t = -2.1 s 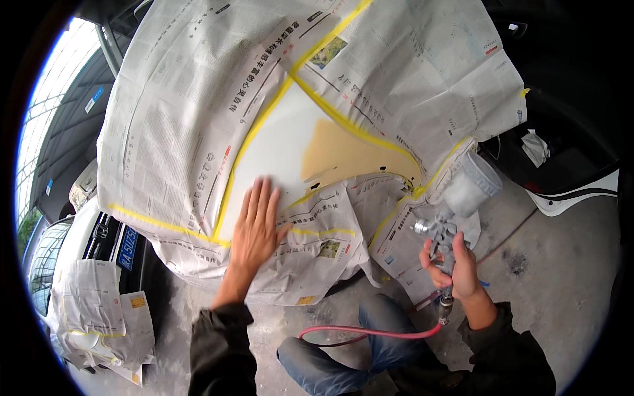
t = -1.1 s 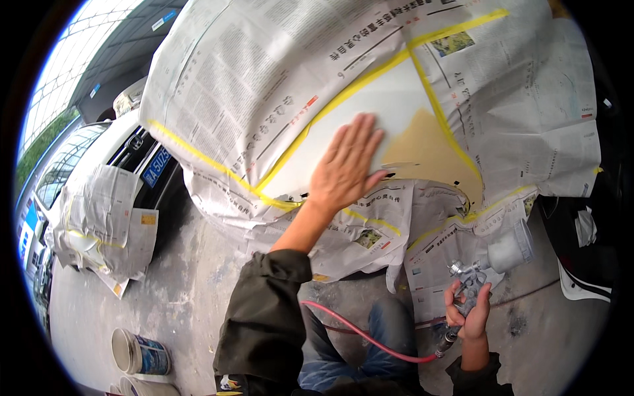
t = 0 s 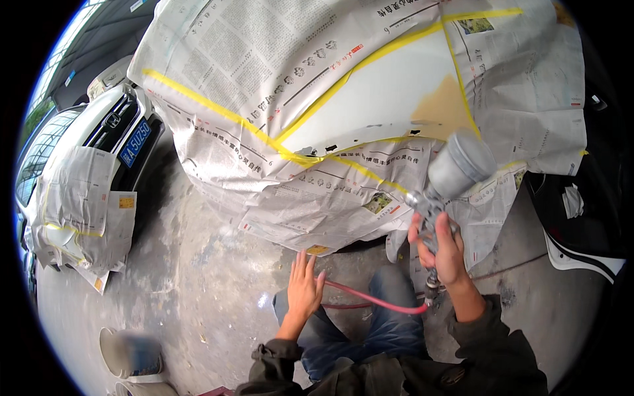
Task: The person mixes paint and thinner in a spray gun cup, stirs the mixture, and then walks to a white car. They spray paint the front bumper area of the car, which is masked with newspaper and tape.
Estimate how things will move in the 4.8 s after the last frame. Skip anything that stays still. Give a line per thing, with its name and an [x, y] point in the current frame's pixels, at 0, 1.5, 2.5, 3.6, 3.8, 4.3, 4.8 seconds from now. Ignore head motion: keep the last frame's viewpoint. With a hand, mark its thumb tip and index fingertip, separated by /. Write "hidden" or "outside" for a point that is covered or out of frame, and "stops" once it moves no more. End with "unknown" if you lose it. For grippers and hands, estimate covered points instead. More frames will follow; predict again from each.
gray spray gun with paint cup: [436, 196] [434, 161] [488, 198] [492, 207] [490, 210] [501, 205] [517, 183]
red air hose: [369, 298] [363, 279] [401, 265] [410, 265] [405, 265] [418, 263] [448, 269]
left hand: [325, 277]/[315, 258] [310, 300]/[305, 295] [306, 306]/[303, 300] [297, 317]/[294, 308] [296, 318]/[293, 310] [300, 318]/[296, 310] [302, 313]/[299, 306]
right hand: [442, 212]/[413, 221] [448, 170]/[416, 194] [492, 210]/[460, 210] [495, 215]/[474, 216] [494, 216]/[474, 218] [504, 209]/[486, 215] [521, 192]/[499, 202]

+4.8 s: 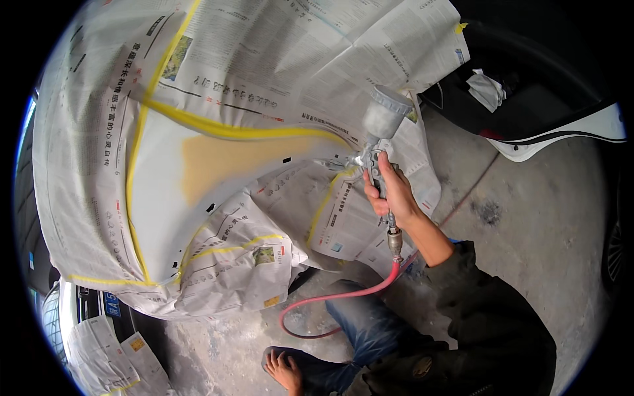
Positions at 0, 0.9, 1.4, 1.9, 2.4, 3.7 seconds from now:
gray spray gun with paint cup: [374, 145] [226, 242] [367, 215] [370, 135] [227, 192] [245, 99]
red air hose: [335, 296] [274, 360] outside [385, 390] outside [385, 385]
left hand: [290, 359]/[284, 355] [302, 341]/[286, 334] outside outside outside outside
right hand: [384, 152]/[367, 181] [242, 255]/[232, 283] [384, 249]/[331, 294] [352, 156]/[347, 199] [209, 198]/[231, 238] [230, 100]/[248, 152]

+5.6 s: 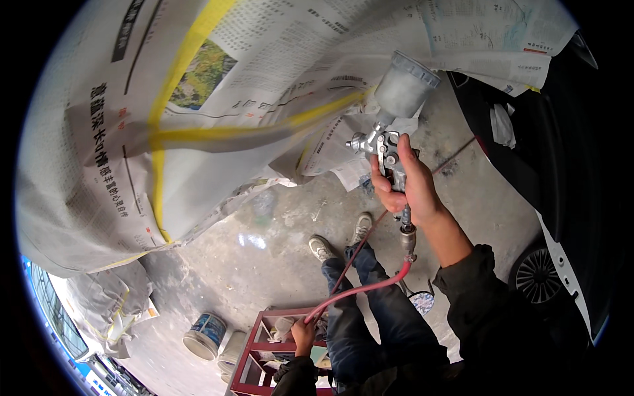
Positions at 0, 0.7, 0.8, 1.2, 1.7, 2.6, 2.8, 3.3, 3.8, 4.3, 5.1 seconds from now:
gray spray gun with paint cup: [382, 127] [405, 108] [405, 107] [408, 106] [406, 107] [403, 111] [399, 121] [394, 131] [384, 152] [377, 168] [342, 201]
red air hose: [357, 290] [370, 269] [371, 265] [369, 252] [362, 242] [332, 240] [323, 246] [305, 250] [307, 260] [303, 270] [315, 282]
left hand: [310, 318]/[310, 320] [320, 305]/[316, 309] [320, 302]/[317, 308] [324, 294]/[319, 306] [323, 288]/[317, 301] [308, 279]/[304, 296] [297, 286]/[293, 300] [285, 289]/[282, 304] [294, 295]/[293, 309] [290, 305]/[289, 316] [299, 315]/[298, 323]
right hand: [407, 135]/[376, 169] [420, 111]/[399, 136] [421, 109]/[401, 133] [418, 107]/[401, 126] [413, 107]/[397, 123] [408, 114]/[389, 127] [405, 127]/[385, 139] [397, 138]/[379, 152] [387, 162]/[377, 177] [379, 180]/[360, 188] [350, 216]/[331, 230]

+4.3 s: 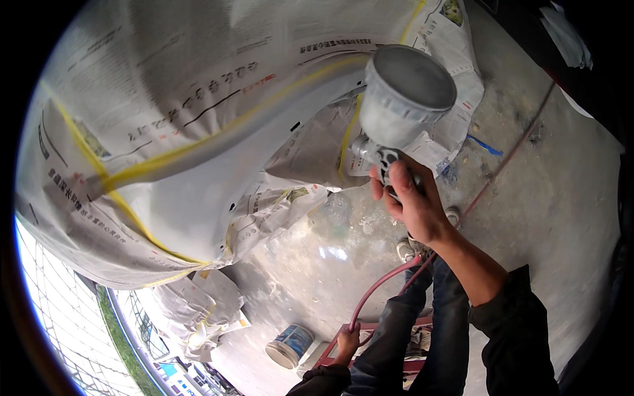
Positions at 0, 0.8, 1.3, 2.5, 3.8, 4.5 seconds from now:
gray spray gun with paint cup: [388, 145] [298, 209] [283, 246] [435, 269] [438, 277] [463, 262]
red air hose: [376, 284] [387, 298] [394, 311] [373, 328] [467, 209] [409, 360]
left hand: [357, 323]/[357, 335] [364, 336]/[364, 344] [363, 334]/[361, 338] [413, 340]/[415, 332] [433, 310]/[422, 303] [421, 311]/[415, 313]
right hand: [390, 163]/[375, 182] [299, 235]/[308, 253] [283, 269]/[289, 272] [440, 289]/[397, 295] [432, 296]/[420, 290] [465, 275]/[435, 284]

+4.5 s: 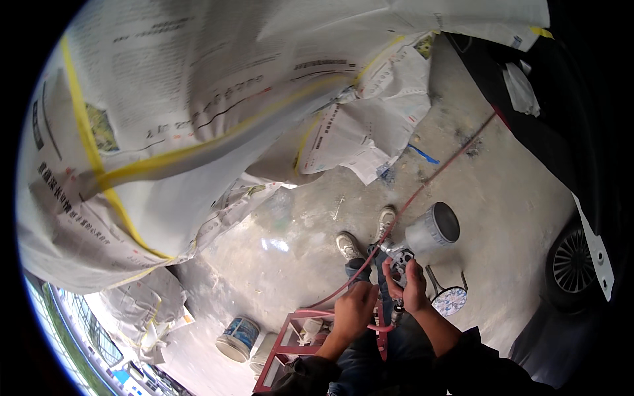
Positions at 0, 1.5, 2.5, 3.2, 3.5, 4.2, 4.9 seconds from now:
gray spray gun with paint cup: [408, 249] [277, 293] [214, 275] [193, 274] [199, 272] [204, 266] [244, 225]
red air hose: [374, 328] [380, 319] [349, 305] [342, 304] [348, 302] [353, 303] [368, 294]
left hand: [376, 289]/[371, 291] [341, 336]/[338, 335] [325, 332]/[326, 334] [326, 333]/[328, 334] [325, 332]/[328, 333] [326, 330]/[327, 331] [331, 322]/[331, 323]
right hand: [410, 259]/[386, 267] [279, 315]/[286, 306] [213, 288]/[228, 282] [194, 288]/[210, 283] [202, 285]/[219, 285] [206, 284]/[222, 279] [246, 245]/[264, 250]

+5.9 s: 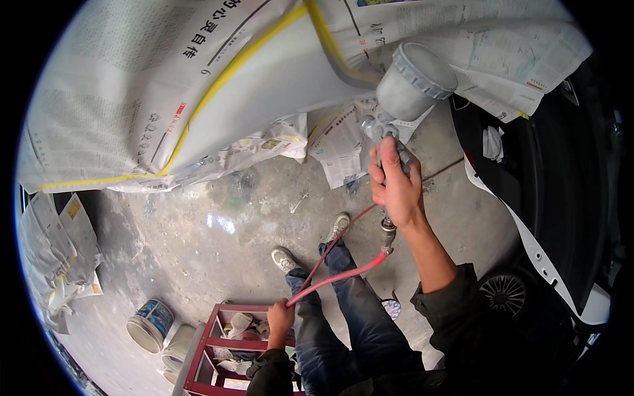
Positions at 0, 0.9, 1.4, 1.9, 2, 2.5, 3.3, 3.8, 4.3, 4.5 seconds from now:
gray spray gun with paint cup: [389, 123] [315, 140] [373, 118] [317, 130] [339, 120] [430, 111] [436, 108] [420, 81] [429, 87] [422, 93]
red air hose: [337, 277] [337, 285] [343, 280] [339, 281] [340, 280] [352, 280] [342, 295] [331, 304] [336, 302] [339, 298]
left hand: [293, 302]/[289, 306] [297, 305]/[294, 309] [298, 299]/[293, 301] [300, 301]/[296, 305] [301, 299]/[297, 304] [307, 292]/[300, 298] [297, 291]/[290, 301] [292, 287]/[286, 298] [299, 285]/[292, 296] [300, 286]/[293, 297]
right hand: [388, 138]/[370, 158] [311, 160]/[318, 186] [370, 137]/[360, 165] [314, 154]/[313, 180] [337, 142]/[331, 170] [436, 125]/[403, 143] [450, 119]/[414, 134] [437, 92]/[404, 113] [445, 99]/[415, 120] [438, 102]/[406, 122]

